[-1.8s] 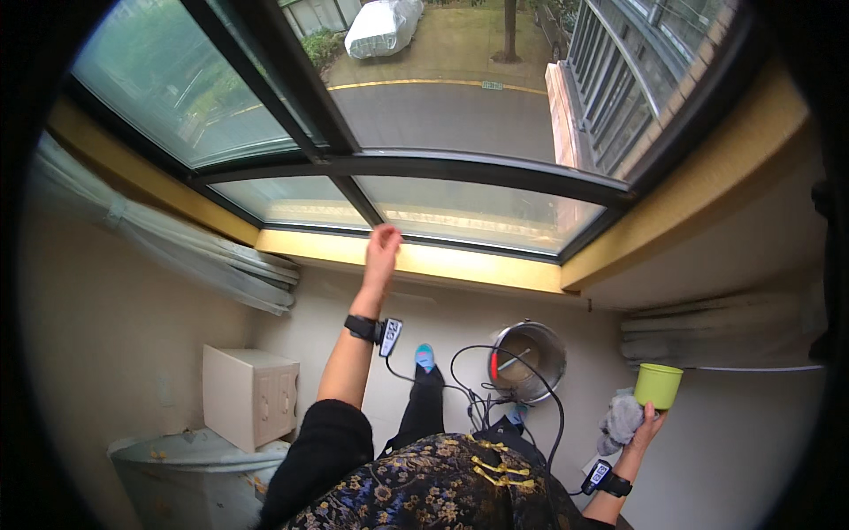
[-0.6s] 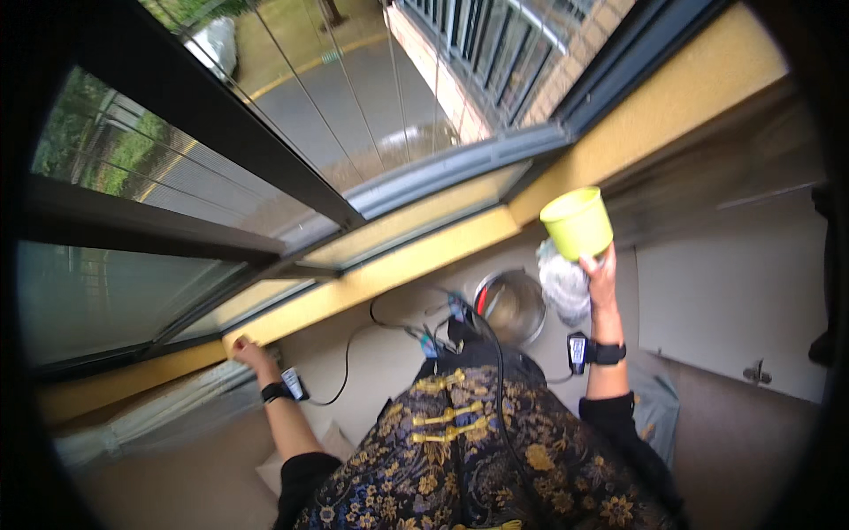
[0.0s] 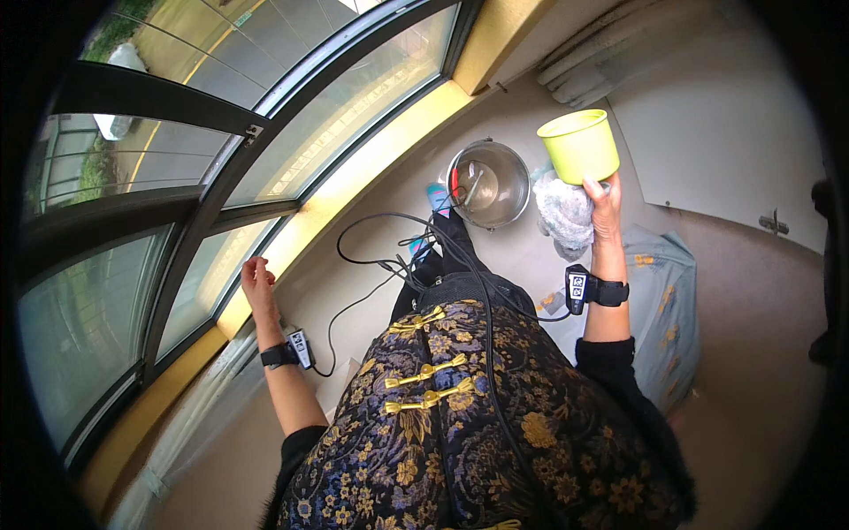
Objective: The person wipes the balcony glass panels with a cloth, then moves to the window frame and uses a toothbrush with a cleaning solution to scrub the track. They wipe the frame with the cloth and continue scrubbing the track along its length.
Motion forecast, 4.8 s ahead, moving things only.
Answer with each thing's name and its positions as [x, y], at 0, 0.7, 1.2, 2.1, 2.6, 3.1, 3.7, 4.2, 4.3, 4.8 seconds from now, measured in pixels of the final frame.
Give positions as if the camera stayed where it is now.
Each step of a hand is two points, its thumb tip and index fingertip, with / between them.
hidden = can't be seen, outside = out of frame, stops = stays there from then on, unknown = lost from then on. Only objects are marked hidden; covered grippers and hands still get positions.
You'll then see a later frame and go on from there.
lime green plastic cup: [580, 146] [587, 147] [586, 151] [579, 156] [580, 156] [607, 154] [667, 176] [646, 172] [635, 165] [656, 172]
gray cleaning cloth: [562, 212] [572, 226] [572, 237] [565, 242] [572, 250] [560, 231] [591, 189] [610, 241] [606, 237] [615, 220]
dark-framed sliding window panel: [126, 152] [126, 152] [32, 286] [139, 456] stops
left hand: [261, 260]/[263, 260] [241, 139]/[237, 96] [192, 182]/[180, 161] [324, 375]/[330, 352] [495, 264]/[495, 226] [557, 248]/[547, 190] [592, 137]/[576, 99] [634, 218]/[627, 185] [629, 231]/[619, 179] [607, 278]/[622, 232]
right hand: [584, 177]/[591, 150] [599, 194]/[598, 144] [602, 208]/[599, 139] [593, 210]/[594, 147] [588, 216]/[599, 140] [610, 212]/[609, 150] [665, 221]/[659, 173] [652, 228]/[634, 170] [646, 219]/[627, 162] [681, 214]/[655, 168]

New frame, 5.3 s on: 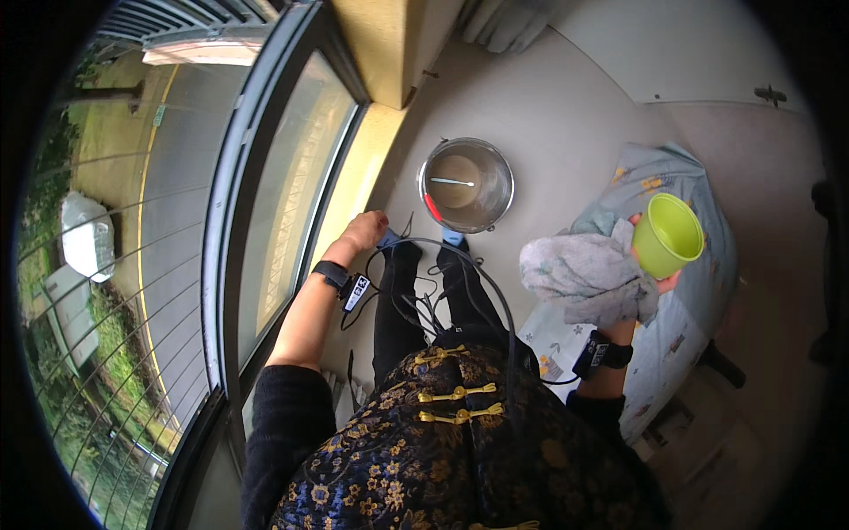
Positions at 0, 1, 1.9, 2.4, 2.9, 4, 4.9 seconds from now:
lime green plastic cup: [667, 236] [666, 275] [633, 191] [588, 201] [586, 216] [579, 228] [571, 226]
gray cleaning cloth: [588, 273] [610, 296] [607, 268] [592, 283] [606, 311] [603, 306] [604, 304]
steel bucket with red handle grip: [466, 185] [474, 191] [407, 248] [426, 338] [404, 372] [410, 295] [397, 303]
white and light blue toothbrush: [452, 182] [452, 182] [452, 182] [452, 182] [452, 182] hidden [396, 226]
left hand: [384, 228]/[386, 223] [477, 186]/[474, 191] [435, 267]/[418, 254] [478, 351]/[463, 331] [525, 395]/[505, 354] [379, 244]/[373, 235] [397, 287]/[380, 276]
right hand: [681, 264]/[674, 221] [682, 285]/[671, 259] [675, 196]/[633, 186] [633, 176]/[586, 177] [640, 168]/[571, 184] [621, 191]/[572, 210] [616, 184]/[562, 204]

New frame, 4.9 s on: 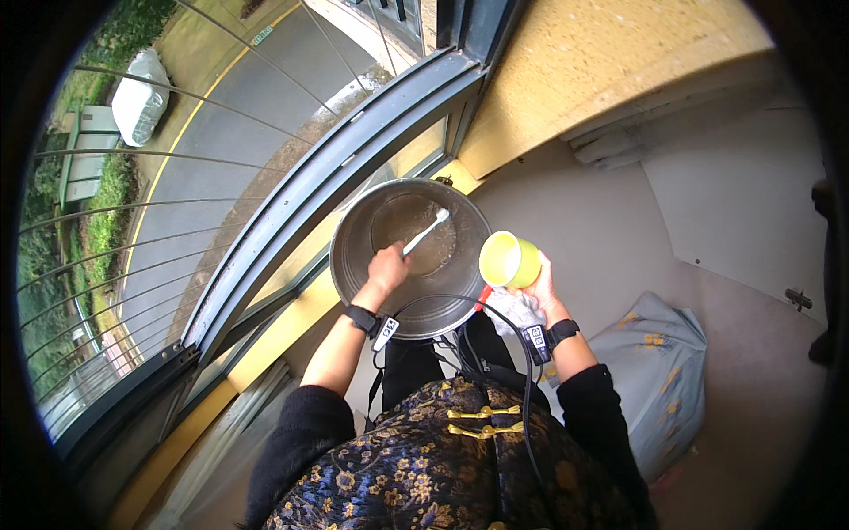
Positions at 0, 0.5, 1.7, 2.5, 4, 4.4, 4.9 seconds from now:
lime green plastic cup: [509, 261] [504, 258] [526, 273] [597, 400] [654, 264] hidden [748, 418]
gray cleaning cloth: [513, 310] [509, 308] [498, 320] [557, 402] [571, 313] [331, 59] hidden
steel bucket with red handle grip: [410, 257] [413, 256] [433, 265] [519, 271] [480, 254] stops
white and light blue toothbrush: [422, 235] [466, 307] [436, 257] [524, 249] [556, 332] hidden hidden
left hand: [410, 257]/[404, 249] [471, 320]/[471, 315] [437, 299]/[439, 293] [513, 276]/[511, 273] [548, 361]/[589, 315] [316, 91]/outside unknown
right hand: [541, 248]/[510, 249] [538, 244]/[503, 244] [558, 280]/[524, 266] [618, 394]/[602, 377] [690, 299]/[648, 230] unknown

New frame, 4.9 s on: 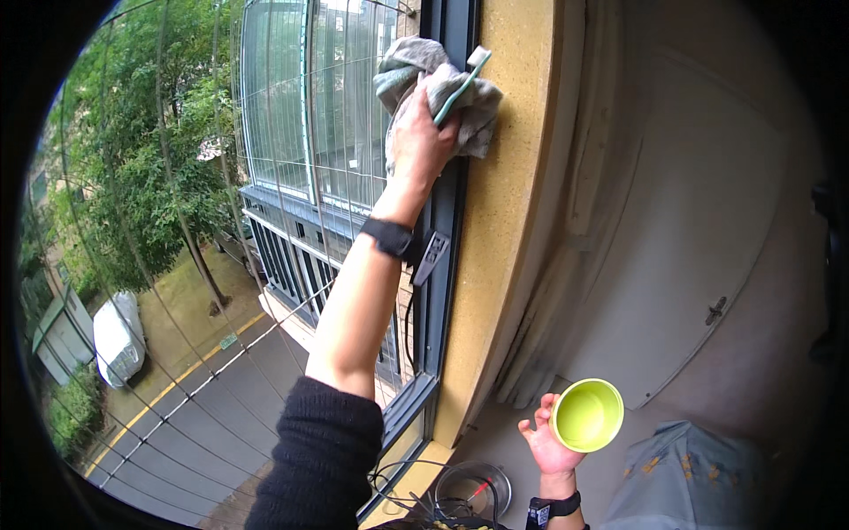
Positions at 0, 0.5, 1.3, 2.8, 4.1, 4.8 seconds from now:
lime green plastic cup: [588, 416] [559, 394] [579, 404] [574, 395] [501, 404] [520, 398]
gray cleaning cloth: [435, 99] [415, 330] [420, 328] [424, 361] [458, 433] [482, 434]
white and light blue toothbrush: [460, 87] [448, 341] [450, 349] [407, 340] [496, 431] [413, 379]
left hand: [460, 112]/[432, 75] [433, 353]/[421, 330] [437, 353]/[423, 322] [424, 353]/[418, 336] [474, 447]/[473, 414] [400, 395]/[399, 390]
right hand: [597, 413]/[567, 393] [566, 388]/[535, 374] [576, 392]/[550, 382] [572, 382]/[546, 373] [530, 406]/[499, 400] [543, 398]/[503, 396]

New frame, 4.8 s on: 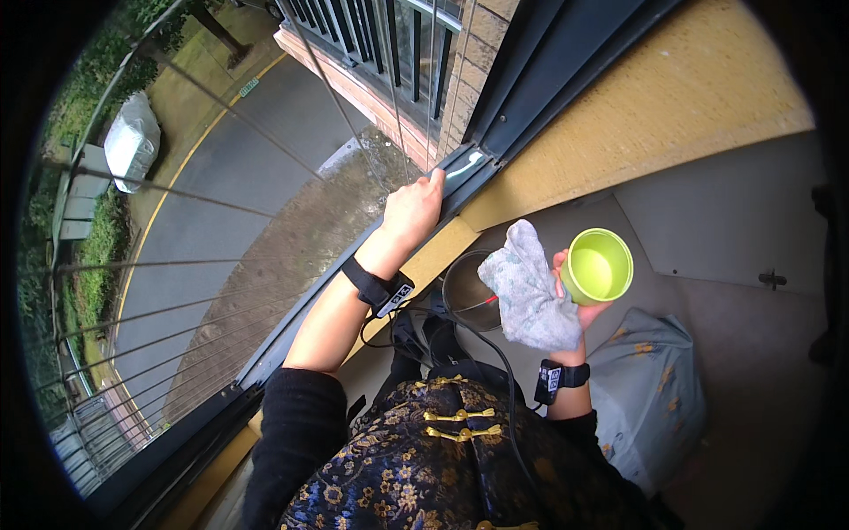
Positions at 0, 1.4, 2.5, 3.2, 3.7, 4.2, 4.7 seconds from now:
lime green plastic cup: [597, 266] [587, 275] [578, 273] [586, 265] [589, 255] [570, 230] [517, 209]
gray cleaning cloth: [531, 289] [520, 289] [512, 289] [515, 290] [514, 287] [470, 292] [447, 290]
white and light blue toothbrush: [458, 170] [464, 162] [348, 277] [435, 235] [253, 374] [271, 466] [251, 453]
left hand: [434, 192]/[433, 181] [442, 186]/[439, 186] [330, 308]/[328, 305] [408, 263]/[403, 260] [254, 412]/[248, 410] [273, 467]/[271, 445] [257, 449]/[243, 445]
right hand: [622, 286]/[577, 247] [596, 265]/[555, 251] [586, 256]/[545, 248] [587, 251]/[549, 243] [591, 249]/[549, 238] [571, 233]/[494, 203] [550, 212]/[463, 190]

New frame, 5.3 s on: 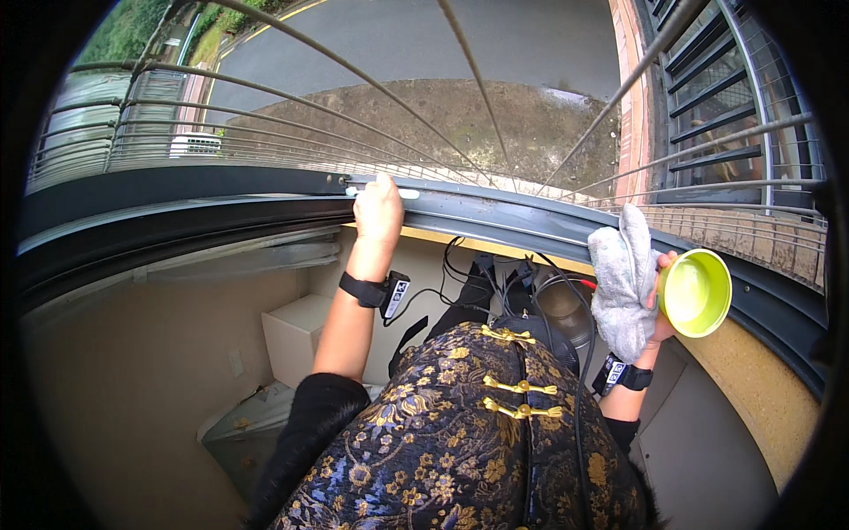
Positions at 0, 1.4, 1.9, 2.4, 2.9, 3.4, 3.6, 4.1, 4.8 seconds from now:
white and light blue toothbrush: [382, 192] [381, 191] [389, 216] [406, 226] [495, 246] [477, 208] [456, 208] [510, 243] [441, 197]
left hand: [386, 192]/[386, 188] [386, 190]/[385, 191] [395, 217]/[393, 215] [415, 224]/[413, 220] [498, 248]/[500, 242] [472, 205]/[485, 192] [459, 212]/[470, 200] [512, 251]/[523, 244] [449, 205]/[455, 196]

